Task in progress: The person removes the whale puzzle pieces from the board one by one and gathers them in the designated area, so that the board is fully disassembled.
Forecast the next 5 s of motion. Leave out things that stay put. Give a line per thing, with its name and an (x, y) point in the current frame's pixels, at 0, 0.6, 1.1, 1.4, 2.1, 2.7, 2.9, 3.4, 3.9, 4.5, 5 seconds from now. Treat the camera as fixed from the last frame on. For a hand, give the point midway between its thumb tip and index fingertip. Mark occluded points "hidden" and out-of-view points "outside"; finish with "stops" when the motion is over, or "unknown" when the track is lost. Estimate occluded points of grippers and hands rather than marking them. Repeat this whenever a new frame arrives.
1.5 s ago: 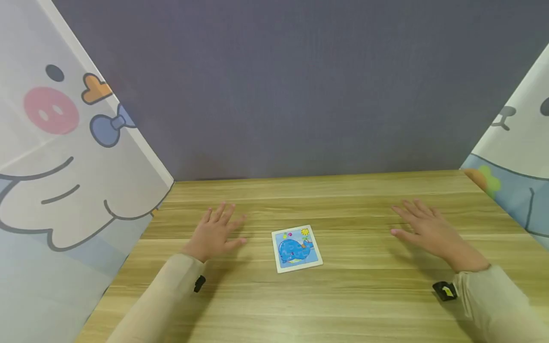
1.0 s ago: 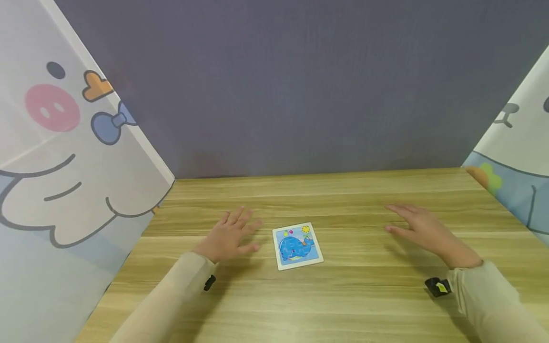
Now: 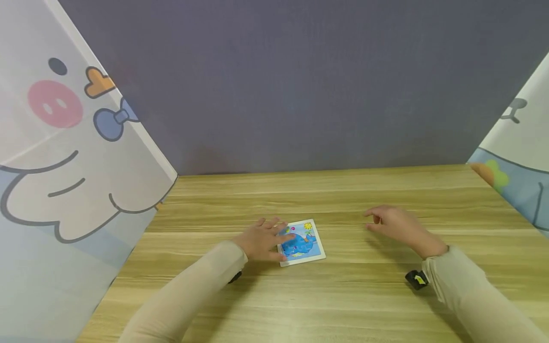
right hand: (368, 225) (350, 228) (334, 229) (328, 229) (318, 233) (313, 238) stops

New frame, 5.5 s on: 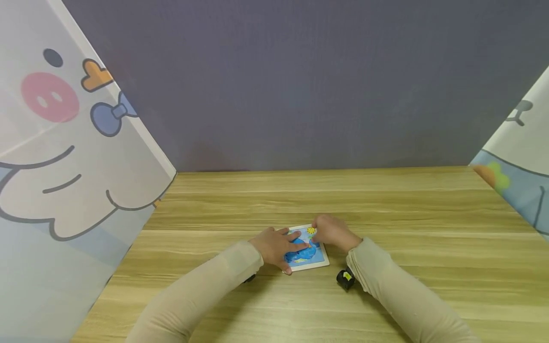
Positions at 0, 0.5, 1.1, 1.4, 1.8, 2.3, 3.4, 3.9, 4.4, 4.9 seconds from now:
puzzle piece with yellow sun: (311, 232) (311, 231) (311, 231) (311, 231) (312, 231) (312, 231) (344, 229) (370, 232) (403, 232) (424, 224)
right hand: (313, 240) (313, 238) (313, 237) (313, 235) (314, 235) (314, 232) (347, 227) (377, 229) (412, 228) (435, 221)

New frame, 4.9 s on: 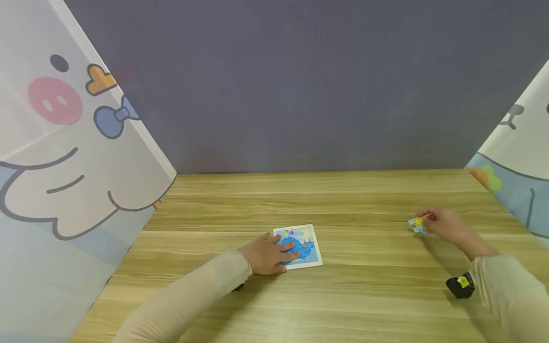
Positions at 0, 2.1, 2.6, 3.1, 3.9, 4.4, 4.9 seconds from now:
puzzle piece with yellow sun: (418, 225) hidden (431, 232) stops

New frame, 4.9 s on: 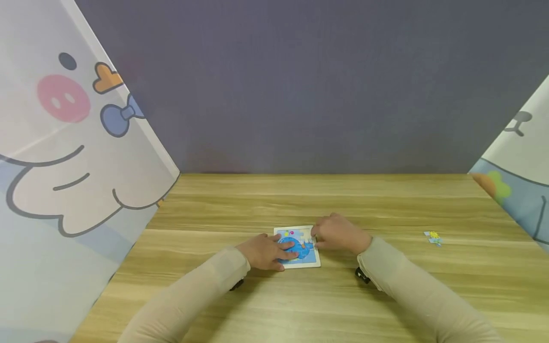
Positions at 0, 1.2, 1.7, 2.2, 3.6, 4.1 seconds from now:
puzzle piece with whale tail: (308, 246) (308, 246) (309, 246) (308, 247) (352, 247) (383, 246)
left hand: (292, 268) (291, 269) (291, 269) (292, 270) (289, 265) (290, 254)
right hand: (316, 248) (313, 250) (315, 251) (315, 253) (354, 245) (387, 244)

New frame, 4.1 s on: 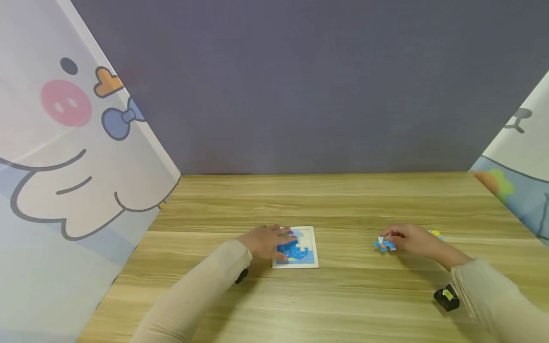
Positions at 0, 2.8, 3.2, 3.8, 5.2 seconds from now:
puzzle piece with whale tail: (385, 245) hidden (447, 258) stops

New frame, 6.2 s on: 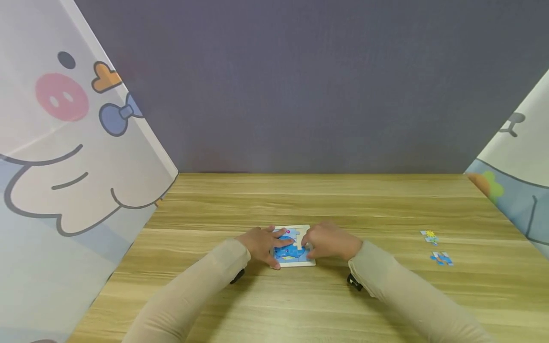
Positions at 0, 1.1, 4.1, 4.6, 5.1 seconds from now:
blue corner puzzle piece: (305, 256) (305, 255) (452, 281) stops
right hand: (307, 258) (305, 253) (459, 277) unknown

